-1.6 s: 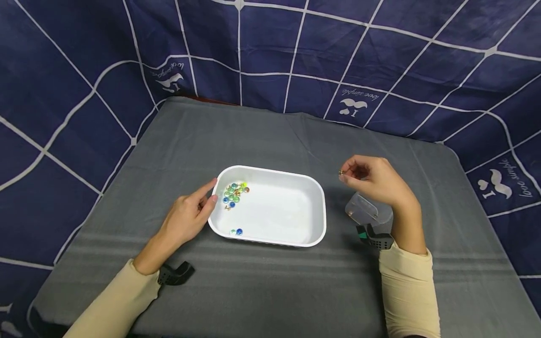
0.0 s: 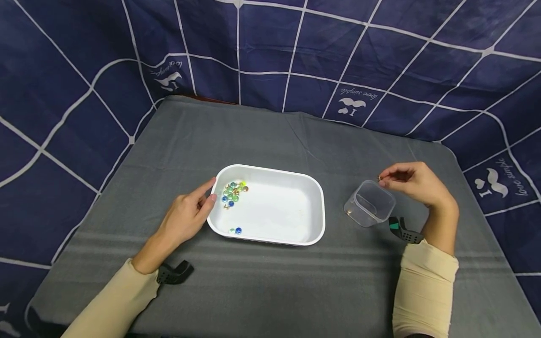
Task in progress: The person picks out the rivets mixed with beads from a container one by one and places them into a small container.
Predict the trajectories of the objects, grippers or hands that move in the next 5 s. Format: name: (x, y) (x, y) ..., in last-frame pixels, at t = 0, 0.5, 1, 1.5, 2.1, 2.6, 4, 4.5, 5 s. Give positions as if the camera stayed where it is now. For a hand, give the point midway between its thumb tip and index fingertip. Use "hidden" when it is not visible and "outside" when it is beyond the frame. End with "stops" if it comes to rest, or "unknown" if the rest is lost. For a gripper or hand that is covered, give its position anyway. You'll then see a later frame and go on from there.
right hand: (382, 182) (382, 181) (378, 180) (373, 178) (355, 178) (347, 174) (315, 184) (303, 183) (298, 180)

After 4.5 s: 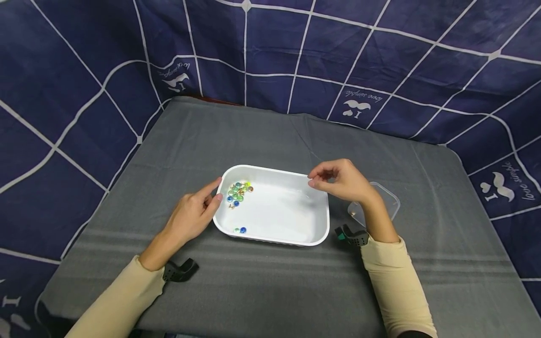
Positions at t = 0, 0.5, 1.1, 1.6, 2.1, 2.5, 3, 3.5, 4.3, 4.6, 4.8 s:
right hand: (308, 183) (303, 180) (291, 180) (281, 180) (272, 178) (262, 176) (250, 178) (242, 183) (230, 198) (228, 202) (228, 205)

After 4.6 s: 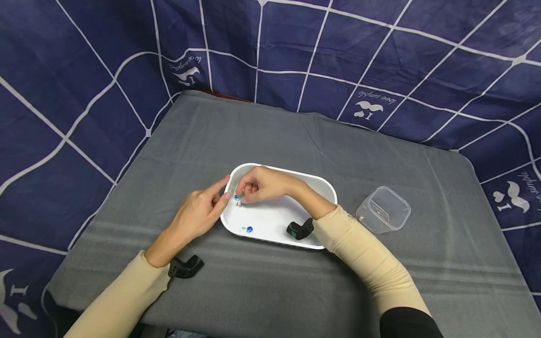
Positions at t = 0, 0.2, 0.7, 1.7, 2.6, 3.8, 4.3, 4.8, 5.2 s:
small brass rivet: (238, 205) (238, 205) (238, 205) (238, 204) (239, 203) (250, 192) (258, 186) (275, 182) (295, 184)
right hand: (237, 201) (237, 204) (234, 206) (233, 209) (237, 207) (247, 192) (256, 188) (272, 185) (293, 188)

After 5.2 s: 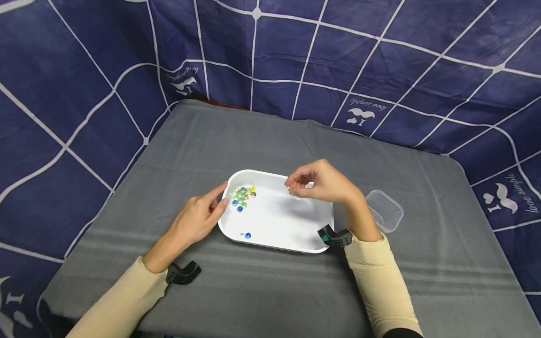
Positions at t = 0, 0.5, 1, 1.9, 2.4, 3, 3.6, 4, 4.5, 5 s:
small brass rivet: (289, 188) (316, 187) (336, 186) (370, 185) (381, 189) (386, 195) hidden hidden hidden hidden
right hand: (287, 192) (314, 191) (336, 190) (373, 186) (384, 191) (389, 195) (387, 193) (383, 188) (372, 184) (360, 185)

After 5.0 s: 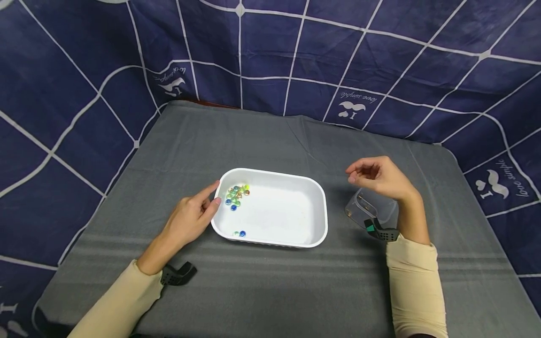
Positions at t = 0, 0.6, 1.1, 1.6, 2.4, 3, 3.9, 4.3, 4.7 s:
right hand: (350, 178) (339, 174) (325, 172) (308, 172) (283, 171) (267, 168) (239, 177) (236, 188) (235, 198)

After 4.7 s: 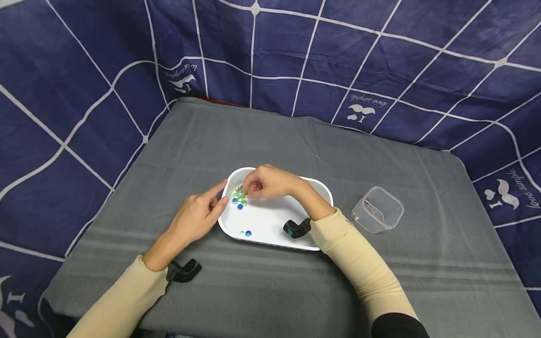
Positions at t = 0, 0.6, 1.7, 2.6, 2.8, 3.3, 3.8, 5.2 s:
small brass rivet: (246, 195) (246, 195) (247, 195) (247, 195) (249, 191) (256, 186) (275, 184) (327, 181)
right hand: (243, 197) (244, 201) (251, 204) (251, 203) (252, 198) (259, 189) (275, 186) (326, 181)

